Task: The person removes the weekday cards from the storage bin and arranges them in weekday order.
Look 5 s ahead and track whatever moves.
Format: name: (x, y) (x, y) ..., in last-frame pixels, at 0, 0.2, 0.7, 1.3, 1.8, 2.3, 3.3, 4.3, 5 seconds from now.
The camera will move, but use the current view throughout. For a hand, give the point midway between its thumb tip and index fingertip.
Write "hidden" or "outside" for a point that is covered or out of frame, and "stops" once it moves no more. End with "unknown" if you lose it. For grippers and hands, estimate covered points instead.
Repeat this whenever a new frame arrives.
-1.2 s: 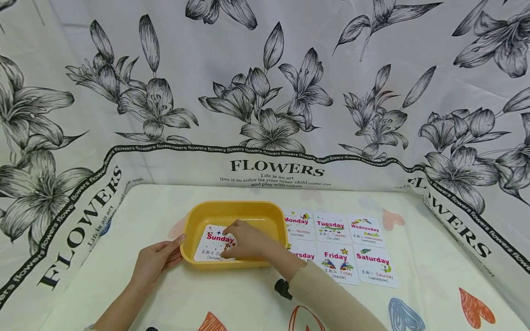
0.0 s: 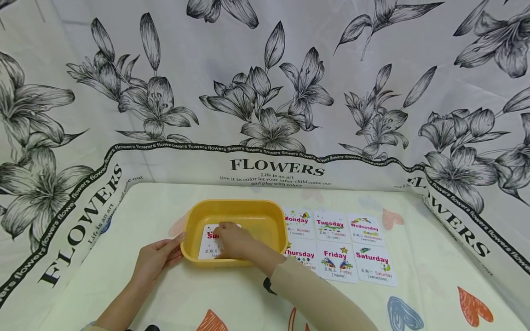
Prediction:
white Sunday flashcard: (220, 242) (220, 242) (220, 242) (222, 242) (228, 241) (229, 234) (254, 238) (306, 256) (307, 297)
right hand: (207, 249) (206, 249) (206, 245) (208, 244) (212, 243) (213, 237) (238, 240) (289, 259) (289, 298)

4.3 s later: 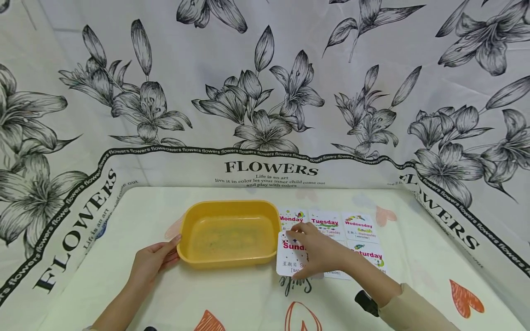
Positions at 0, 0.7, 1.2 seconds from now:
white Sunday flashcard: (300, 254) (302, 294) (301, 300)
right hand: (283, 257) (284, 296) (281, 305)

